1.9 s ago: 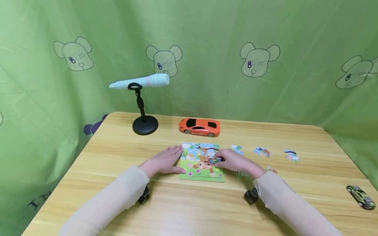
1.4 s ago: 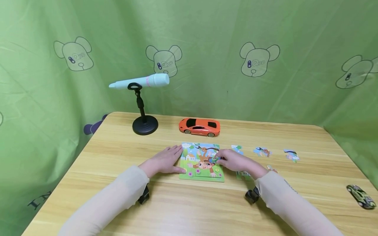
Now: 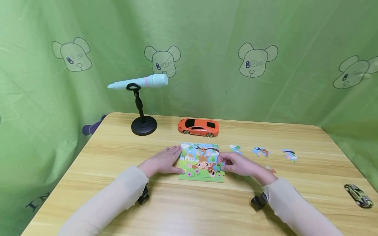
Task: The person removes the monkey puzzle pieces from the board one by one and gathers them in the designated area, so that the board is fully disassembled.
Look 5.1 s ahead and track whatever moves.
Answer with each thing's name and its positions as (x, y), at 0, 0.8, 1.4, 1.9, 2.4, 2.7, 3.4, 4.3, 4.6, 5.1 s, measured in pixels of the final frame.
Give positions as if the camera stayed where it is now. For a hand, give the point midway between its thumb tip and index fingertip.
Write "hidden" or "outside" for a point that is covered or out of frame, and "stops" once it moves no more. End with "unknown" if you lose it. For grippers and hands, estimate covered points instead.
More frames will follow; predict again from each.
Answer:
blue and brown monkey-ear puzzle piece: (217, 168) (243, 167) (290, 173) (299, 177) stops
right hand: (229, 167) (256, 166) (300, 166) (307, 171) (296, 160) (255, 151) (202, 166) (199, 167) (199, 167) (200, 163)

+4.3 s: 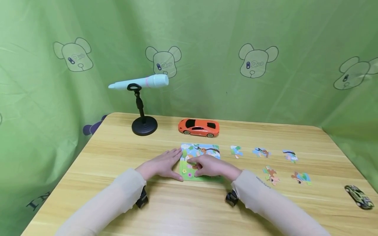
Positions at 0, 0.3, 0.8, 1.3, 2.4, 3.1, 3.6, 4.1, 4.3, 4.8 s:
green corner puzzle piece with two flowers: (188, 172) (188, 172) (188, 170) (190, 168) (247, 200) (250, 207) stops
right hand: (199, 167) (200, 167) (201, 163) (204, 161) (260, 193) (262, 197) (236, 173) (216, 170) stops

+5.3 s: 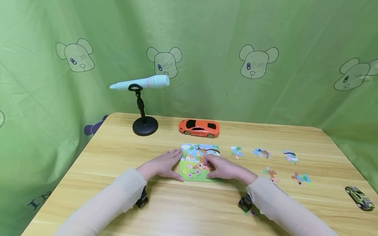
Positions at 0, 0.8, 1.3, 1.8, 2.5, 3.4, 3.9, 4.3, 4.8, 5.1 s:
green edge puzzle piece with pink flower: (201, 172) (202, 171) (222, 169) (259, 189) (285, 211) (287, 213) hidden hidden hidden hidden
right hand: (214, 171) (216, 165) (235, 165) (271, 181) (295, 201) (247, 161) (225, 164) (222, 167) stops

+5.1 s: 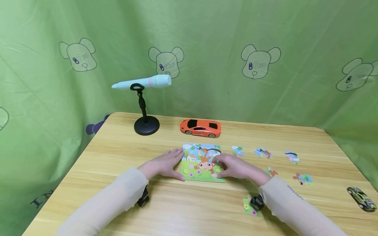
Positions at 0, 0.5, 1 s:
right hand: (223, 169) (225, 165) (232, 166)

